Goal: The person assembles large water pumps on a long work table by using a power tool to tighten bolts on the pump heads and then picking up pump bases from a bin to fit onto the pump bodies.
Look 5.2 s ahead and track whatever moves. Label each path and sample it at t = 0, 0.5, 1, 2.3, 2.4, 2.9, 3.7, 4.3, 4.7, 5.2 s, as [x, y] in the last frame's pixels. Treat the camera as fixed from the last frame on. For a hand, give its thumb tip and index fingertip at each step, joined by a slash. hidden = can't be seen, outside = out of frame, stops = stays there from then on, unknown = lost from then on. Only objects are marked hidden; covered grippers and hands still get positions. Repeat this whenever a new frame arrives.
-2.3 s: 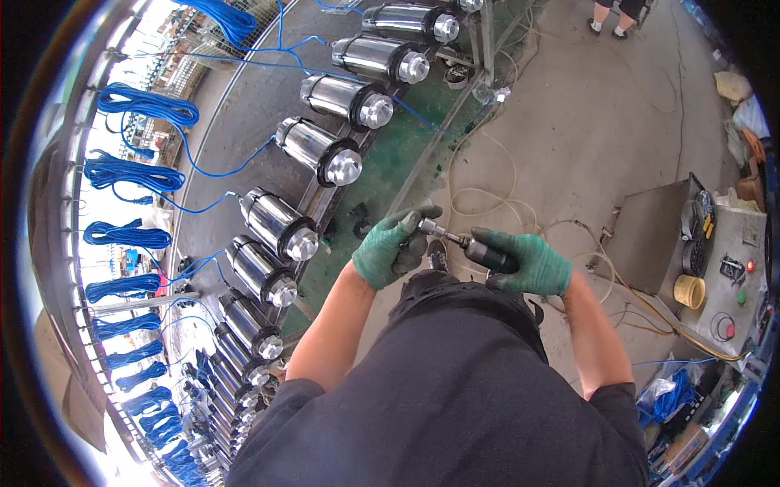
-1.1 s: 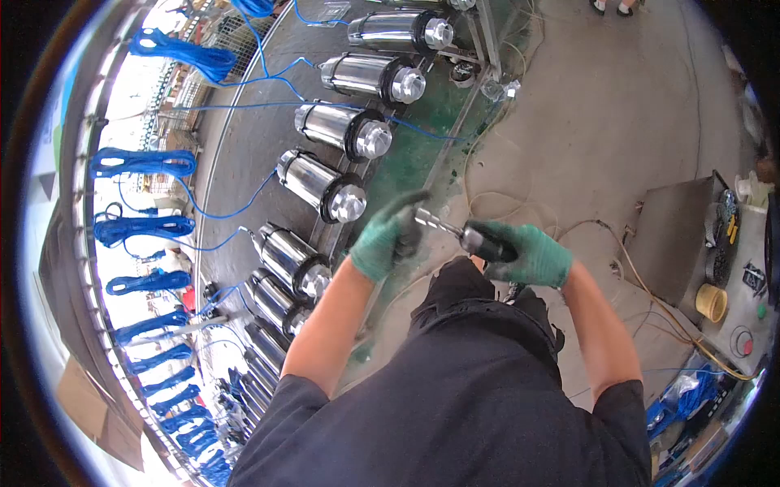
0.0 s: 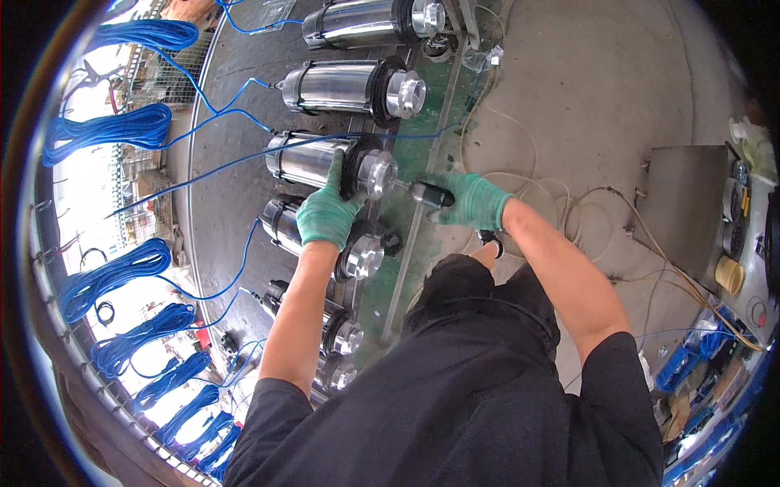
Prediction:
black pneumatic impact wrench: [429, 194] [429, 188] [426, 191] [480, 219] [493, 225] [534, 203] [498, 120] [456, 116] [454, 111] [451, 111]
left hand: [364, 197]/[337, 150] [366, 193]/[341, 152] [360, 192]/[339, 153] [374, 190]/[416, 179] [388, 191]/[432, 184] [421, 179]/[449, 169] [372, 115]/[349, 95] [384, 101]/[361, 76] stops
right hand: [437, 218]/[422, 177] [438, 209]/[421, 177] [440, 223]/[422, 178] [494, 261]/[465, 196] [509, 268]/[479, 201] [554, 246]/[516, 180] [511, 145]/[486, 103] [466, 137]/[449, 107] [463, 128]/[443, 103] [461, 132]/[442, 103]

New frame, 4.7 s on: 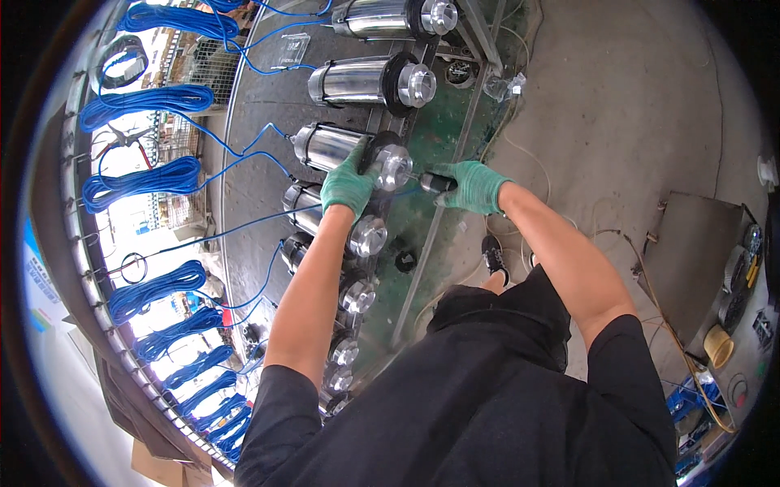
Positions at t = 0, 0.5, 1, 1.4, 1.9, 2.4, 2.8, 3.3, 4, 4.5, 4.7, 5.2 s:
black pneumatic impact wrench: [436, 184] [434, 183] [488, 191] [574, 213] [575, 250] [577, 231] [517, 145] [471, 106] [465, 100] [470, 102] [479, 103] [497, 89]
left hand: [377, 166]/[363, 140] [377, 165]/[362, 138] [342, 183]/[345, 180] [442, 229]/[449, 217] [484, 210]/[496, 198] [492, 197]/[513, 182] [394, 115]/[382, 95] [400, 91]/[385, 67] [403, 88]/[390, 66] [405, 86]/[392, 70] [409, 81]/[397, 67] [358, 83]/[363, 78]
right hand: [441, 203]/[429, 173] [439, 206]/[429, 172] [494, 218]/[480, 171] [578, 246]/[565, 184] [582, 284]/[564, 219] [586, 266]/[565, 205] [525, 176]/[508, 124] [479, 127]/[461, 92] [476, 116]/[459, 93] [483, 126]/[465, 92] [494, 125]/[471, 90] [507, 112]/[489, 75]

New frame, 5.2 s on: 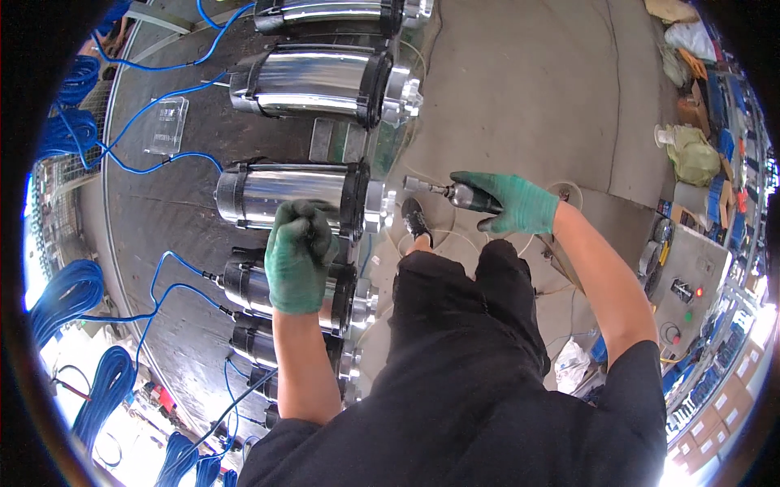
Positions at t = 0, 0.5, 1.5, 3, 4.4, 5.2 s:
black pneumatic impact wrench: [469, 197] [465, 145] [544, 158] [466, 119] [445, 113] [474, 120]
left hand: [309, 222]/[310, 210] [320, 224]/[337, 204] [448, 174]/[462, 150] [359, 110]/[317, 82] [353, 108]/[327, 78] [336, 133]/[334, 118]
right hand: [484, 230]/[455, 175] [466, 195]/[454, 108] [565, 182]/[519, 137] [481, 143]/[454, 108] [458, 134]/[433, 107] [488, 145]/[459, 104]

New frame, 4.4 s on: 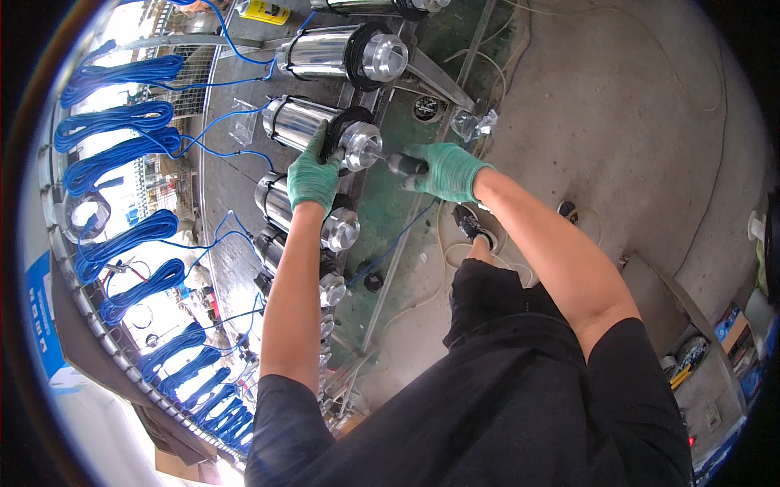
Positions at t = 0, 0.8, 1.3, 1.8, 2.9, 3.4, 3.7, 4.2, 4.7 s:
black pneumatic impact wrench: [406, 164] [436, 173] [483, 203] [495, 216] [466, 95] [439, 75] [433, 68] [432, 69] [456, 75]
left hand: [340, 150]/[323, 124] [309, 177]/[312, 164] [374, 204]/[381, 186] [394, 202]/[403, 168] [355, 70]/[333, 40] [357, 65]/[349, 31] [356, 68]/[350, 32] [357, 67]/[344, 33] [379, 56]/[368, 27]
right hand: [406, 187]/[401, 156] [440, 200]/[428, 155] [495, 233]/[460, 178] [513, 248]/[478, 195] [470, 122]/[461, 79] [446, 99]/[431, 62] [442, 89]/[431, 67] [440, 90]/[423, 63] [465, 98]/[445, 53]

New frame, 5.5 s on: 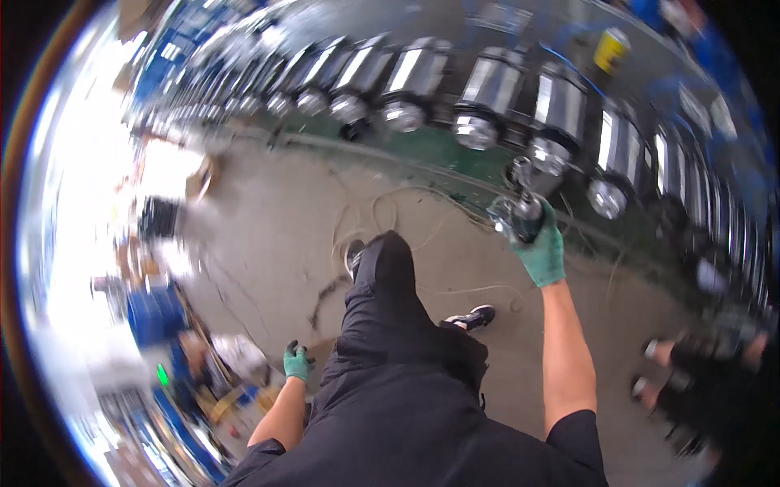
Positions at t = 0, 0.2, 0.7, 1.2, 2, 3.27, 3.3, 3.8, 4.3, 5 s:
black pneumatic impact wrench: [526, 214] [505, 220] [424, 267] [375, 307] [421, 359] [455, 430] [456, 431] [475, 427] [501, 423] [539, 331]
left hand: [302, 348]/[296, 340] [327, 378]/[322, 371] [344, 414]/[342, 411] [352, 431]/[342, 426] [347, 418]/[346, 414] [373, 433]/[383, 420] [375, 434]/[385, 421] [400, 421]/[411, 410] [435, 422]/[455, 407] [523, 288]/[542, 287]
right hand: [513, 229]/[536, 196] [501, 241]/[507, 203] [434, 286]/[410, 251] [385, 324]/[359, 290] [420, 383]/[420, 342] [456, 448]/[446, 415] [457, 449]/[448, 416] [472, 445]/[468, 412] [496, 445]/[491, 407] [515, 355]/[551, 308]

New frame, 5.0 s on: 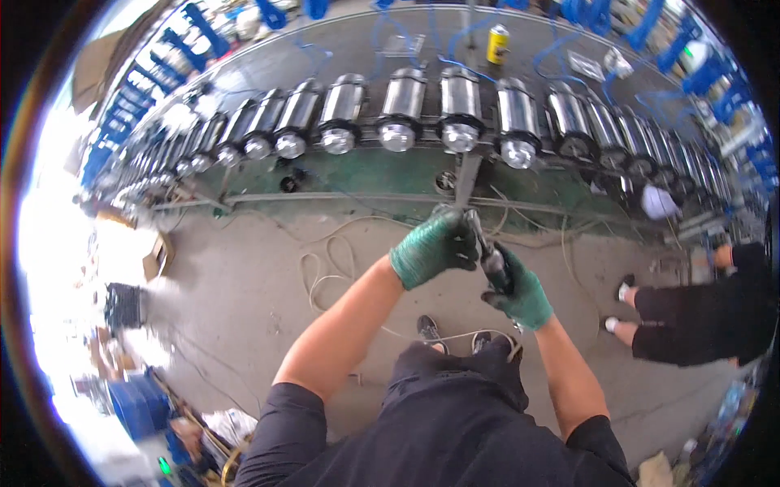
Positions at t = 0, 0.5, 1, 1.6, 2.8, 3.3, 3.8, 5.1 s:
black pneumatic impact wrench: [496, 268] [519, 212] [517, 201] [515, 200] [514, 198] [497, 225] [360, 387] [337, 478]
left hand: [464, 225]/[481, 225] [497, 151]/[512, 127] [516, 147]/[533, 135] [503, 143]/[533, 137] [507, 151]/[526, 131] [400, 340]/[391, 324] [436, 483]/[432, 479] [455, 459]/[453, 456]
right hand: [484, 297]/[498, 246] [515, 214]/[524, 202] [516, 200]/[518, 194] [516, 195]/[521, 188] [516, 199]/[520, 184] [493, 234]/[501, 199] [372, 414]/[336, 392] [532, 261]/[531, 256]

